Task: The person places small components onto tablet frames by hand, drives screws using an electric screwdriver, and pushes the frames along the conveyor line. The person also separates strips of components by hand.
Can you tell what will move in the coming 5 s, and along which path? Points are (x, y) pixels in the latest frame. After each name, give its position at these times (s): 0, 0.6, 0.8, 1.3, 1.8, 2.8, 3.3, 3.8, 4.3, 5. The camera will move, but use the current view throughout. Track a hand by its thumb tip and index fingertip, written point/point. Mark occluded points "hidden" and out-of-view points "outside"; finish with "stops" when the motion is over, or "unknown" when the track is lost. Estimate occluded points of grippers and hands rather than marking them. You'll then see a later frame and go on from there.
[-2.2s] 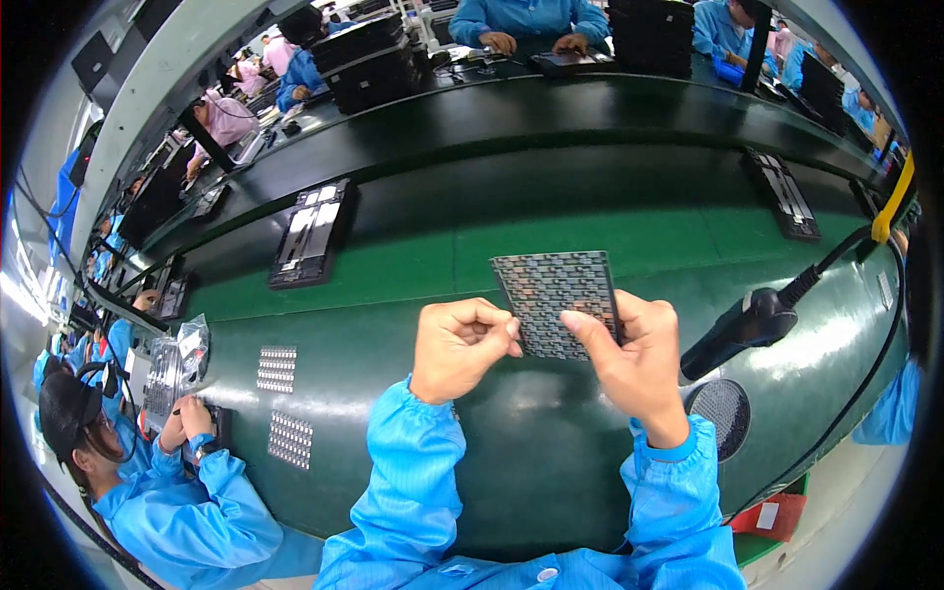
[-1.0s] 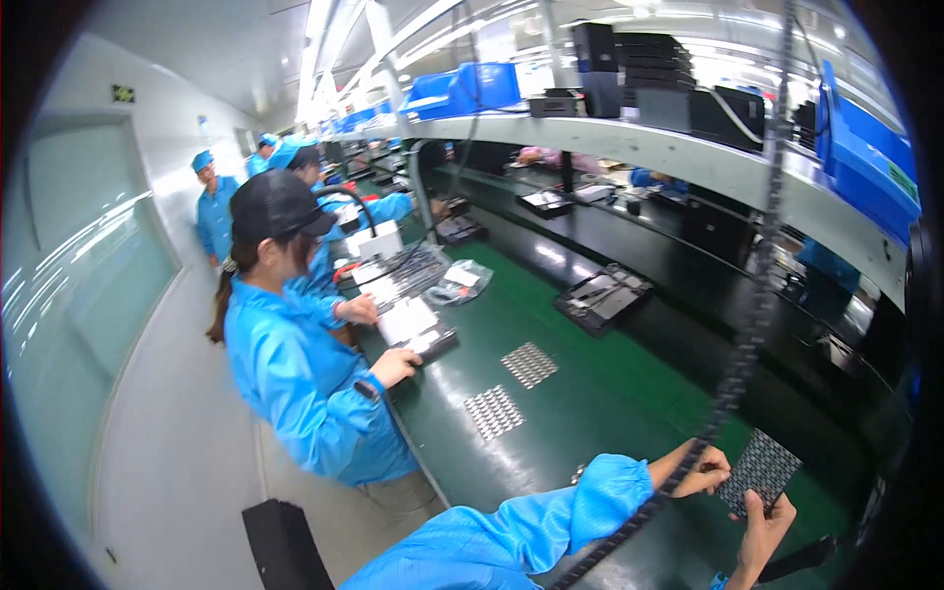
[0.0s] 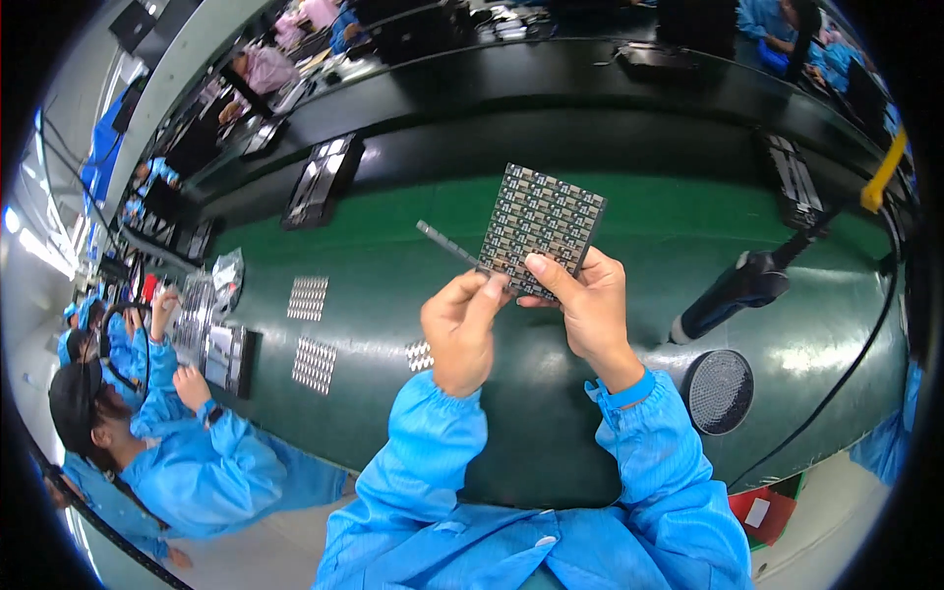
dark circuit board panel: (541, 232) (368, 327) stops
thin black edge strip: (457, 251) (321, 286) (362, 301) (546, 362) hidden hidden hidden hidden hidden hidden
black electric screwdriver: (733, 295) (733, 295) (733, 295) (733, 295) (733, 295) (735, 272) (649, 371) (645, 377) (679, 330) (766, 341)
black tablet frame with silver panel: (792, 180) (792, 180) (792, 180) (792, 180) (792, 180) (792, 180) (792, 180) (766, 179) (668, 228) (605, 349)
partial L-shaped circuit board panel: (420, 355) (420, 355) (420, 355) (420, 355) (420, 355) (420, 355) hidden hidden hidden (456, 340)
left hand: (492, 282)/(501, 278) (331, 310)/(333, 311) (370, 334)/(371, 328) (520, 379)/(524, 359) (545, 379)/(553, 372) outside (621, 319)/(636, 296) (719, 208)/(725, 160) (573, 272)/(603, 241) (453, 337)/(440, 313)
right hand: (537, 258)/(532, 246) (505, 291)/(515, 271) (489, 313)/(497, 298) (567, 385)/(575, 373) (775, 526)/(794, 522) (704, 267)/(724, 257) (624, 389)/(657, 361) (630, 410)/(640, 367) (664, 367)/(682, 335) (707, 338)/(736, 308)

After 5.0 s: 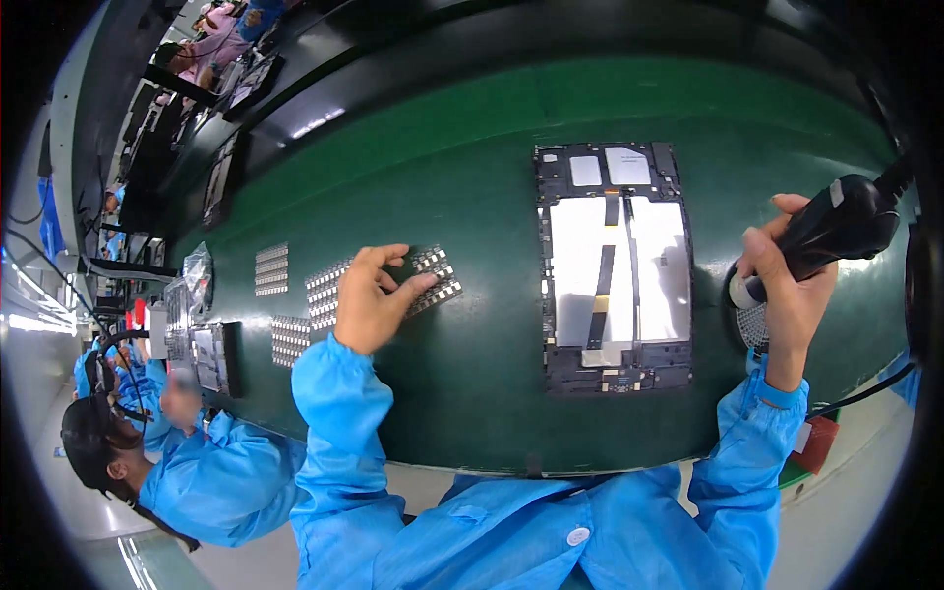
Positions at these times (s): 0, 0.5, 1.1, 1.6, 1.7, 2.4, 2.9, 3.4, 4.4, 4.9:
black electric screwdriver: (819, 236) (885, 271) (874, 261) (867, 253) (867, 252) (865, 276) (719, 145) (714, 156) (633, 149) (631, 181)
black tablet frame with silver panel: (614, 268) (614, 268) (614, 268) (630, 279) stops
partial L-shaped circuit board panel: (429, 283) (432, 293) hidden hidden hidden (409, 294) stops
left hand: (427, 281)/(407, 256) (428, 276)/(419, 263) (521, 138)/(515, 141) (577, 165)/(564, 164) (579, 167)/(567, 164) (518, 242)/(518, 228) (521, 271)/(518, 264) (547, 262)/(545, 255) (568, 248)/(559, 251) (567, 250)/(557, 253)
right hand: (746, 235)/(774, 195) (826, 237)/(847, 228) (811, 225)/(832, 214) (803, 220)/(823, 210) (799, 221)/(824, 211) (828, 238)/(856, 218) (592, 173)/(618, 124) (595, 173)/(625, 130) (523, 195)/(548, 145) (513, 214)/(520, 171)

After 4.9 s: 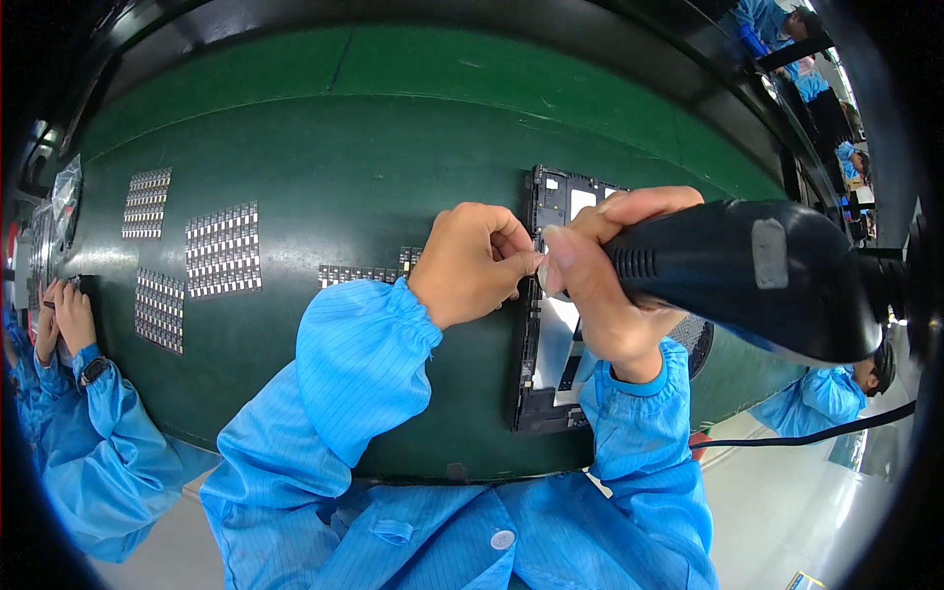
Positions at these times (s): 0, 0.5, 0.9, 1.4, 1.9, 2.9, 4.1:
black electric screwdriver: (723, 273) (807, 345) (793, 335) (783, 317) (782, 321) (772, 268) (744, 240)
partial L-shaped circuit board panel: (369, 274) (418, 293) (415, 287) (411, 290) (403, 276) (367, 253) (367, 253)
left hand: (538, 262)/(524, 261) (383, 279)/(380, 236) (387, 287)/(381, 242) (391, 276)/(388, 238) (382, 257)/(377, 246) (460, 320)/(466, 312) (473, 325)/(490, 305)
right hand: (554, 233)/(606, 200) (774, 314)/(802, 297) (759, 298)/(775, 296) (741, 283)/(761, 282) (740, 286)/(760, 283) (645, 230)/(696, 198) (617, 197)/(679, 164)

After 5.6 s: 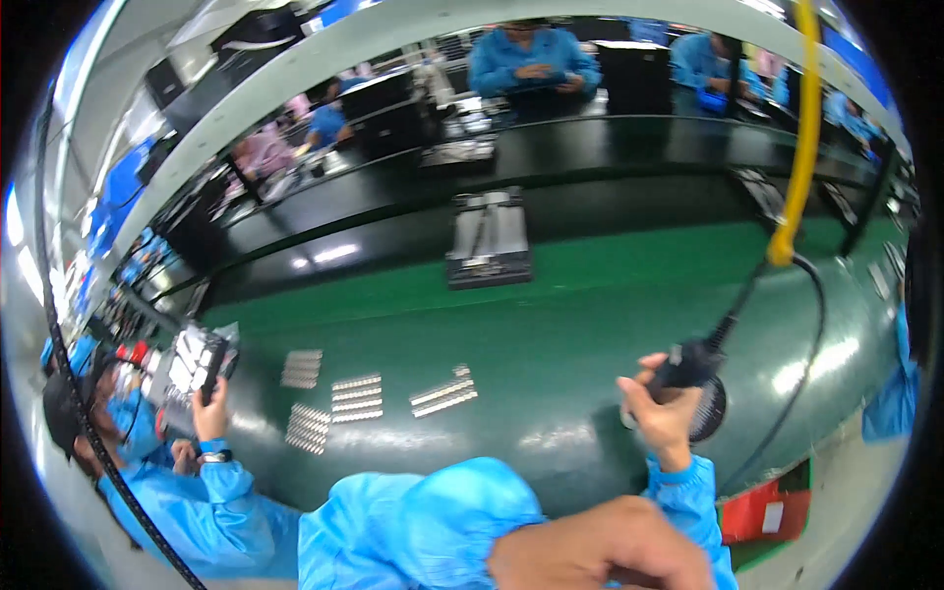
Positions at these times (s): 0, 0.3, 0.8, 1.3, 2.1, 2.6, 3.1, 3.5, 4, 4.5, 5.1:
black electric screwdriver: (676, 376) (615, 353) (655, 330) (692, 319) stops
dark circuit board panel: hidden hidden hidden hidden hidden hidden (506, 139) (491, 342) (516, 306) (520, 353) (486, 341)
left hand: outside (487, 483)/(525, 483) (514, 408)/(523, 402) (536, 427)/(540, 417) (527, 424)/(533, 414) (521, 422)/(529, 409) (494, 372)/(508, 363) (455, 338)/(458, 316) (487, 335)/(488, 334) (494, 346)/(500, 334) (459, 325)/(460, 315)
right hand: (621, 383)/(645, 359) (593, 385)/(621, 350) (617, 383)/(681, 337) (693, 114)/(695, 43) outside outside (575, 227)/(596, 170) (525, 335)/(523, 319) (545, 305)/(546, 284) (528, 341)/(526, 321) (504, 362)/(510, 369)

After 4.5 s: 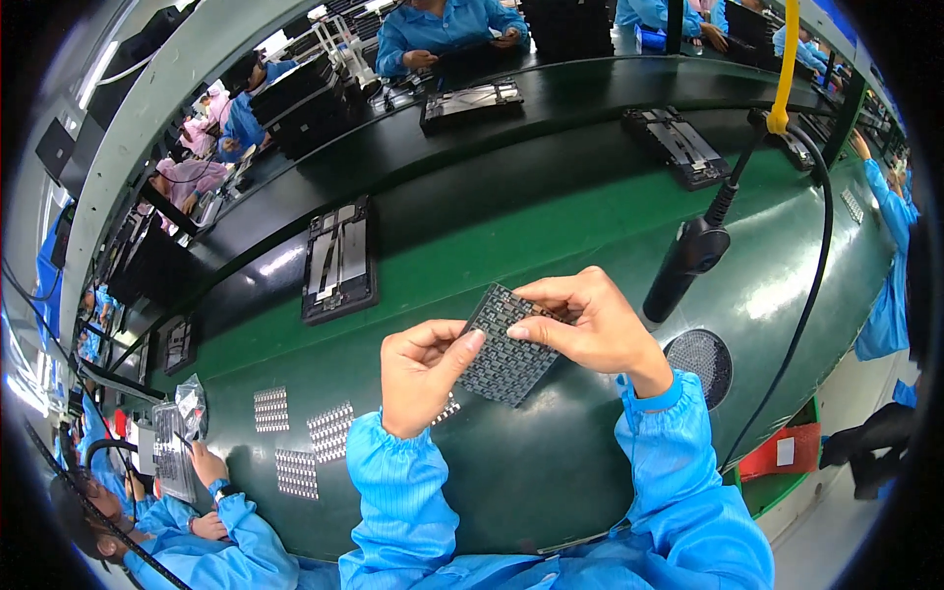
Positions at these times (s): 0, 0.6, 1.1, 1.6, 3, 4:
dark circuit board panel: (509, 345) (463, 337) (471, 352) (466, 361) (512, 331) (472, 303)
left hand: (476, 342)/(479, 326) (428, 326)/(427, 312) (448, 340)/(445, 327) (446, 353)/(440, 341) (457, 341)/(455, 347) (454, 318)/(453, 324)
right hand: (516, 331)/(508, 306) (491, 358)/(498, 363) (499, 363)/(521, 364) (494, 371)/(512, 367) (521, 312)/(527, 307) (506, 309)/(515, 309)

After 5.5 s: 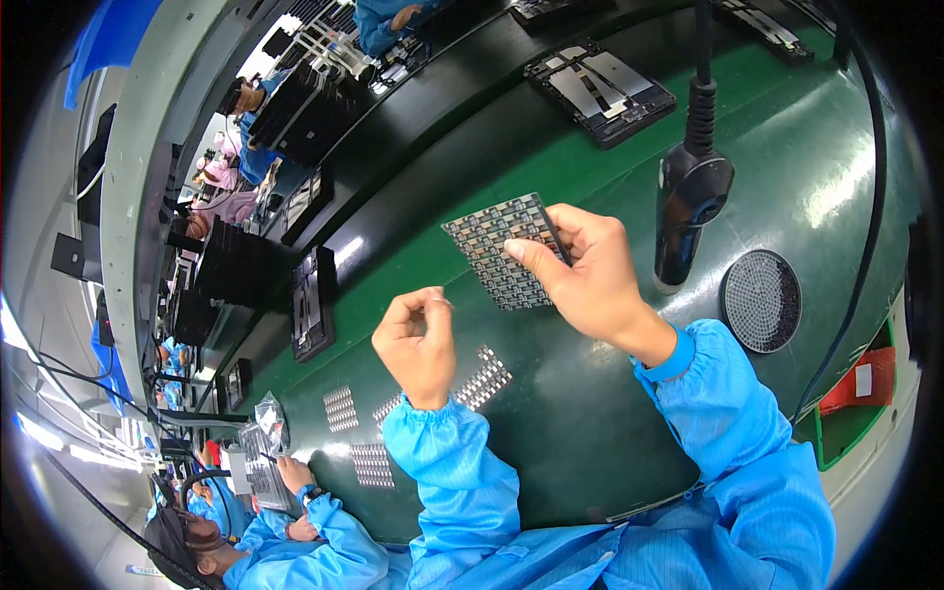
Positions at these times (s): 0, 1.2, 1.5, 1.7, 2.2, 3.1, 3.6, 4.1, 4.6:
black electric screwdriver: (687, 211) (687, 211) (687, 211) (687, 211) (687, 211) (687, 211) (687, 211) (705, 197) (617, 339)
dark circuit board panel: (510, 252) (519, 284) (543, 359) (538, 360) (520, 371) (503, 384) stops
thin black edge strip: hidden (312, 346) (293, 355) (297, 354) (296, 350) hidden hidden hidden hidden
black tablet frame with silver panel: (599, 91) (599, 91) (599, 91) (599, 91) (599, 91) (599, 91) (599, 91) (599, 91) (469, 155)
left hand: (437, 293)/(439, 292) (295, 346)/(298, 330) (273, 360)/(273, 342) (281, 355)/(281, 339) (282, 357)/(280, 333) (499, 302)/(506, 279) (530, 362)/(536, 343) (507, 379)/(521, 360) (478, 227)/(478, 185)
right hand: (513, 243)/(511, 239) (532, 245)/(539, 248) (594, 348)/(614, 334) (573, 391)/(560, 355) (556, 390)/(535, 361) (795, 492)/(809, 481) (864, 416)/(878, 403) (656, 234)/(696, 152) (591, 369)/(618, 335)

